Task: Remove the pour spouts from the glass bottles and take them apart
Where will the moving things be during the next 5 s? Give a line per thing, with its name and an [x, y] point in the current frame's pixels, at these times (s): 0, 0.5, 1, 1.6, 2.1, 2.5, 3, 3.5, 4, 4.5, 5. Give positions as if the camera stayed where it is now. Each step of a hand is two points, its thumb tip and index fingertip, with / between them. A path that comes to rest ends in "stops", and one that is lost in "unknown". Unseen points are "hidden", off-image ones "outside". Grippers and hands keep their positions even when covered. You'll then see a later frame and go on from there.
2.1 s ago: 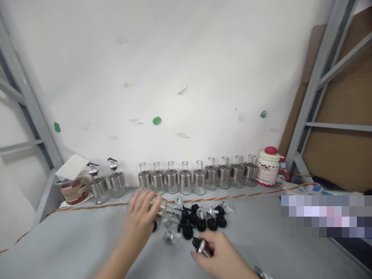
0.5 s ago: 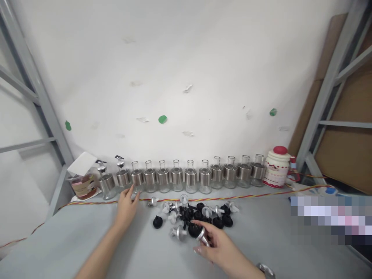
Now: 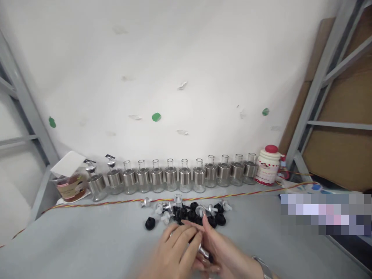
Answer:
silver pour spout: [202, 250] [179, 222] [168, 226] [186, 244] [188, 256] [180, 231] [189, 243] [191, 245] [185, 238] [185, 240] [193, 247]
black rubber stopper: [183, 232] [176, 232] [168, 233] [171, 233] [173, 233] [174, 233] [181, 244] [183, 243] [179, 238] [179, 240] [187, 246]
black spout flip cap: [210, 258] hidden hidden hidden [194, 262] [187, 233] [198, 244] [195, 246] [191, 249] hidden hidden
left hand: [199, 255]/[204, 236] [181, 225]/[180, 214] [171, 208]/[178, 223] [177, 246]/[190, 226] [190, 267]/[186, 255] [185, 240]/[183, 228] [192, 268]/[188, 226] [186, 250]/[190, 245] [182, 229]/[184, 242] [182, 228]/[182, 245] [185, 250]/[188, 239]
right hand: [201, 214]/[184, 229] [209, 213]/[193, 206] [204, 219]/[189, 220] [192, 242]/[191, 245] [192, 233]/[202, 250] [201, 212]/[199, 202] [192, 224]/[192, 244] [191, 224]/[198, 258] [189, 235]/[193, 252] [192, 243]/[190, 252] [192, 222]/[188, 247]

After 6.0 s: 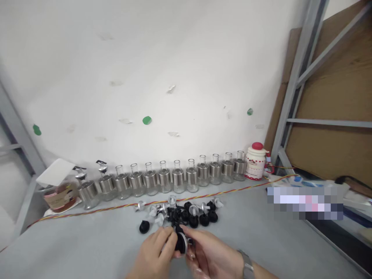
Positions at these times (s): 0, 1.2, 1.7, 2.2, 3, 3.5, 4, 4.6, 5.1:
silver pour spout: [185, 243] [184, 238] [185, 226] [184, 228] [170, 225] [172, 227] [170, 226] [180, 239] [180, 237]
black rubber stopper: [180, 243] [177, 238] [155, 218] [148, 218] [136, 219] stops
black spout flip cap: hidden hidden [194, 225] [187, 224] [177, 223] [180, 225] [177, 223] [182, 227] [181, 228]
left hand: [174, 244]/[178, 236] [174, 237]/[178, 239] [155, 212]/[156, 228] unknown
right hand: [183, 223]/[190, 253] [183, 223]/[181, 240] [191, 227]/[190, 230] [185, 220]/[190, 233] [192, 211]/[186, 229] [187, 224]/[185, 237] [185, 231]/[180, 233] [179, 248]/[178, 243] [182, 243]/[177, 240]

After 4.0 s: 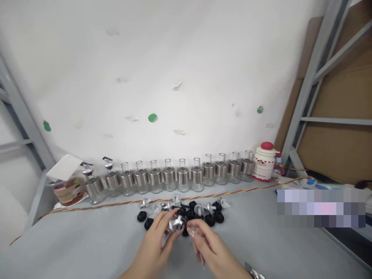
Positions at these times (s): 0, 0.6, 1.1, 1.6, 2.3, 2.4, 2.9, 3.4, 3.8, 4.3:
silver pour spout: [175, 225] [186, 238] [186, 237] [187, 235] [190, 234] [190, 235] [189, 240] [191, 244] [193, 248] [199, 234]
black spout flip cap: [183, 222] [188, 227] [187, 227] [177, 242] [180, 237] [180, 237] [178, 236] [182, 243] hidden hidden
left hand: [175, 230]/[179, 210] [187, 244]/[189, 219] [185, 241]/[191, 215] [182, 242]/[179, 221] [181, 238]/[175, 242] [181, 237]/[175, 244] [182, 234]/[175, 243] [183, 239]/[180, 247] [189, 246]/[186, 253] [148, 199]/[148, 212]
right hand: [191, 231]/[186, 232] [185, 247]/[183, 242] [188, 243]/[183, 239] [193, 247]/[188, 242] [195, 242]/[190, 240] [194, 243]/[190, 240] [191, 248]/[191, 248] [196, 251]/[184, 234] [196, 258]/[183, 246] [193, 239]/[193, 229]

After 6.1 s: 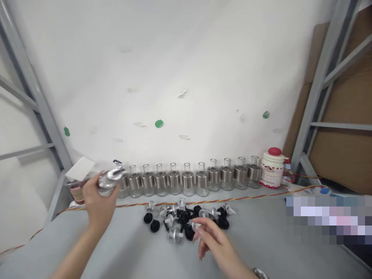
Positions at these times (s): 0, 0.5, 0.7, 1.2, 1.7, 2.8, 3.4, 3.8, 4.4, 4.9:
glass bottle with steel sleeve: hidden [163, 217] [163, 220] [162, 222] [164, 223] [166, 223] [164, 223] [158, 223] [133, 198] [120, 202]
silver pour spout with black stopper: hidden [195, 250] [191, 256] [190, 249] [192, 248] [196, 243] [198, 247] [192, 251] [199, 235] [195, 240]
black spout flip cap: hidden [205, 261] [201, 265] hidden hidden hidden hidden hidden hidden [203, 249]
right hand: [199, 225]/[193, 224] [195, 234]/[189, 251] [192, 247]/[187, 262] [187, 259]/[187, 264] [187, 259]/[188, 259] [193, 253]/[190, 243] [191, 259]/[191, 260] [188, 258]/[187, 267] [195, 240]/[193, 227] [197, 227]/[191, 229]

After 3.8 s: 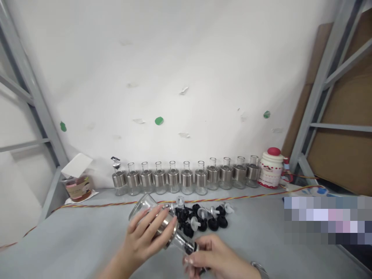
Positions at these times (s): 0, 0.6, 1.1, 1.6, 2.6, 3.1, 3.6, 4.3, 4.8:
glass bottle with steel sleeve: [157, 221] [131, 195] [118, 200] [118, 205] stops
silver pour spout with black stopper: [195, 250] [201, 234] [199, 239] [196, 248] [174, 222] [183, 234] [185, 237] [171, 215] [178, 228]
black spout flip cap: hidden hidden [208, 248] [207, 259] hidden hidden [195, 231] [190, 227] [187, 224]
left hand: [167, 225]/[175, 221] [140, 198]/[130, 188] [135, 193]/[106, 184] [192, 260]/[194, 229] [172, 215]/[174, 207] [187, 240]/[188, 227] [184, 244]/[191, 227] [171, 220]/[173, 209] [177, 235]/[181, 218]
right hand: [188, 257]/[186, 266] [194, 239]/[192, 226] [196, 226]/[190, 227] [196, 221]/[198, 261] [197, 219]/[184, 241] [191, 232]/[192, 242] [191, 229]/[199, 241] [201, 214]/[200, 216] [198, 223]/[193, 216]

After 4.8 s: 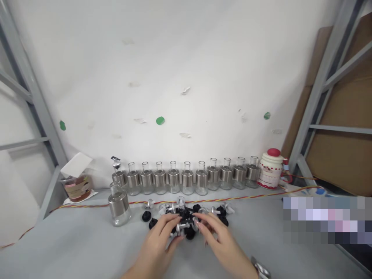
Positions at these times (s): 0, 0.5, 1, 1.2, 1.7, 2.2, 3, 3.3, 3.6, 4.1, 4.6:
silver pour spout with black stopper: [180, 229] [186, 240] [188, 246] [185, 250] [186, 260] [189, 265] [175, 240] [182, 244] [187, 258] [190, 230] [188, 241]
black spout flip cap: [188, 225] [195, 235] [196, 239] [193, 243] [191, 245] [193, 247] hidden hidden hidden hidden hidden
left hand: [178, 235]/[182, 219] [184, 248]/[190, 228] [186, 254]/[195, 236] [186, 260]/[192, 246] [184, 265]/[187, 254] [183, 265]/[189, 264] [185, 237]/[182, 242] [185, 246]/[183, 219] [180, 261]/[192, 226] [179, 234]/[184, 223] [186, 246]/[184, 246]
right hand: [200, 223]/[194, 216] [195, 237]/[192, 234] [195, 242]/[193, 240] [194, 247]/[191, 243] [192, 253]/[190, 243] [193, 249]/[192, 248] [209, 212]/[203, 215] [200, 221]/[198, 232] [188, 241]/[197, 260] [197, 223]/[200, 238] [190, 230]/[192, 249]

